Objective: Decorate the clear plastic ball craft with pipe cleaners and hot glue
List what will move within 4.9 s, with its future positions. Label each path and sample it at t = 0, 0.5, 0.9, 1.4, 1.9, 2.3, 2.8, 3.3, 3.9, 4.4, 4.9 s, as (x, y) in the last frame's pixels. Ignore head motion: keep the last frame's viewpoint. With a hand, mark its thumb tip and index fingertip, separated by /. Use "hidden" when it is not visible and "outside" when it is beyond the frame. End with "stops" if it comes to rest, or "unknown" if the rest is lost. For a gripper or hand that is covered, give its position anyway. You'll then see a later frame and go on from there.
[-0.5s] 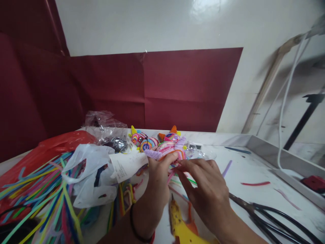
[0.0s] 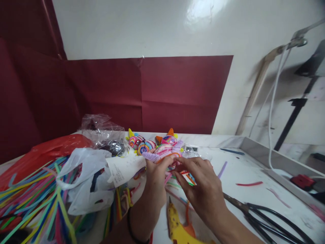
clear ball craft with pink pipe cleaners and purple ears: (166, 157) (166, 156) (168, 156) (170, 156) (175, 153) (177, 153) stops
left hand: (174, 154)/(159, 142) (174, 154)/(157, 143) (174, 159)/(167, 149) (173, 163)/(171, 158) unknown
right hand: (178, 168)/(176, 161) (178, 168)/(174, 157) (177, 168)/(176, 160) (182, 165)/(179, 157) (186, 163)/(184, 155) (186, 162)/(185, 154) (188, 161)/(187, 154) (189, 161)/(187, 156) (190, 160)/(187, 156) (188, 162)/(186, 157) (186, 165)/(187, 161)

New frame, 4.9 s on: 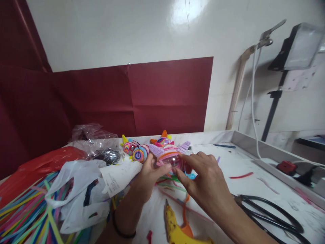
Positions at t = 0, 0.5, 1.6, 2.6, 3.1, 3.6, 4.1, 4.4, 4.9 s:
left hand: (172, 164)/(167, 149) (167, 165)/(168, 152) (168, 163)/(164, 149) (167, 162)/(163, 143) (168, 160)/(164, 145) (167, 158)/(165, 148) (166, 157)/(163, 156) (166, 157)/(163, 155) (165, 156)/(163, 150)

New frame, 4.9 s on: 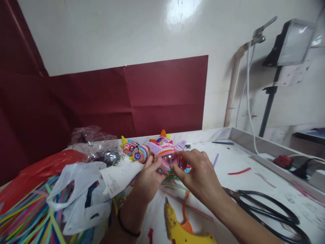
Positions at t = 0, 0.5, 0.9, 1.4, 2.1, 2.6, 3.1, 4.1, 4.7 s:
clear ball craft with pink pipe cleaners and purple ears: (167, 157) (167, 156) (167, 157) (167, 157) (166, 156) (167, 155) (166, 156) (169, 142) (167, 143)
left hand: (163, 156)/(161, 149) (163, 156)/(161, 148) (163, 156)/(163, 151) (164, 156)/(161, 150) (161, 155)/(160, 148) (163, 156)/(160, 146) (164, 157)/(161, 150) (165, 140)/(163, 137) (163, 142)/(160, 136)
right hand: (173, 164)/(174, 157) (173, 164)/(173, 157) (174, 164)/(174, 157) (174, 163)/(174, 158) (171, 162)/(173, 159) (174, 162)/(177, 165) (174, 162)/(177, 166) (173, 146)/(177, 145) (172, 145)/(173, 145)

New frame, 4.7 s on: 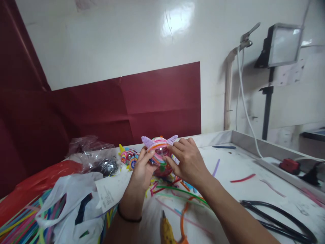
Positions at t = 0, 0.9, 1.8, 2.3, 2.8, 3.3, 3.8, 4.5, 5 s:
clear ball craft with pink pipe cleaners and purple ears: (159, 151) (159, 151) (159, 150) (161, 150) (162, 151) (159, 151) (159, 149) (163, 151) (167, 154)
left hand: (156, 150)/(153, 144) (155, 149)/(153, 144) (154, 149)/(154, 143) (155, 149)/(155, 142) (156, 149)/(156, 142) (153, 149)/(153, 145) (152, 147)/(154, 146) (156, 148)/(157, 146) (161, 152)/(160, 147)
right hand: (165, 154)/(166, 153) (165, 154)/(165, 153) (169, 148)/(167, 150) (172, 144)/(172, 150) (170, 145)/(176, 151) (184, 132)/(188, 140) (205, 100)/(206, 103) unknown

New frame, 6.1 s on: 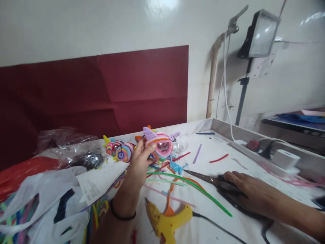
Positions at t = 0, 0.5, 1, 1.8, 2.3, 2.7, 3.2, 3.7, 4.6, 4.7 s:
clear ball craft with pink pipe cleaners and purple ears: (160, 146) (161, 147) (164, 148) (169, 154) (169, 154) (169, 154) (171, 155) stops
large black-handled scissors: (217, 182) (222, 176) (230, 169) (222, 157) (222, 156) (222, 156) (221, 155) (222, 155) (218, 155) (218, 155)
left hand: (156, 143)/(153, 135) (156, 144)/(151, 135) (161, 145)/(154, 135) (169, 152)/(161, 137) (170, 153)/(161, 138) (170, 153)/(162, 137) (172, 156)/(162, 138) stops

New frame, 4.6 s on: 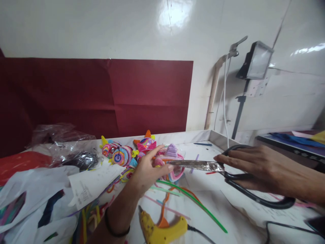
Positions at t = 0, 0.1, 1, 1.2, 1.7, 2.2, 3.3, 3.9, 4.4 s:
clear ball craft with pink pipe cleaners and purple ears: (171, 164) (171, 164) (170, 163) (170, 163) (171, 164) (172, 163) (166, 155) (166, 153) (163, 152)
large black-handled scissors: (220, 167) (220, 167) (215, 166) (214, 167) (216, 166) (217, 166) hidden hidden (216, 220)
left hand: (172, 165)/(162, 145) (172, 166)/(162, 146) (171, 163)/(163, 146) (171, 164)/(164, 146) (171, 167)/(164, 147) (174, 167)/(165, 147) (165, 156)/(157, 141) (163, 152)/(156, 142) (158, 148)/(154, 142)
right hand: (231, 174)/(215, 161) (231, 173)/(215, 161) (225, 173)/(210, 160) (226, 175)/(210, 162) (226, 176)/(209, 160) (226, 173)/(212, 159) unknown

